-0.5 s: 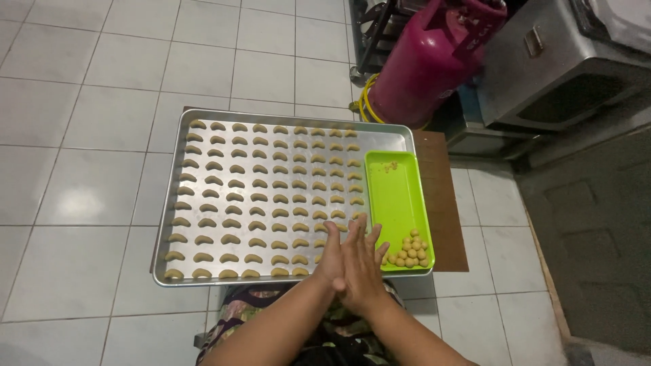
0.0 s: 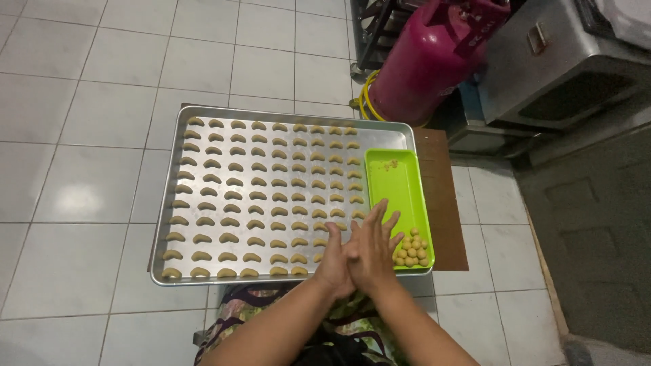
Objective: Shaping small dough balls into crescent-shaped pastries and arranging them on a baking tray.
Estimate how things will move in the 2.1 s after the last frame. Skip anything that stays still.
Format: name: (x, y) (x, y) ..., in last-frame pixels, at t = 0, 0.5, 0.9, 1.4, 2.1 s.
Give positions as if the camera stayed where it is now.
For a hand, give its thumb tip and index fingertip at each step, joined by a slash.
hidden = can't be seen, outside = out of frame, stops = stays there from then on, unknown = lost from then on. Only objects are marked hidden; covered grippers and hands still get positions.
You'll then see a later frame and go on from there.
small elongated dough piece: hidden (351, 256) (354, 255) (355, 244) (355, 231)
left hand: (320, 220)/(367, 221) (314, 218)/(366, 223) (328, 219)/(357, 218) (350, 212)/(352, 206) (343, 289)/(344, 276)
right hand: (348, 246)/(377, 203) (378, 245)/(384, 201) (355, 262)/(354, 248) (353, 251)/(352, 245) (356, 233)/(359, 227)

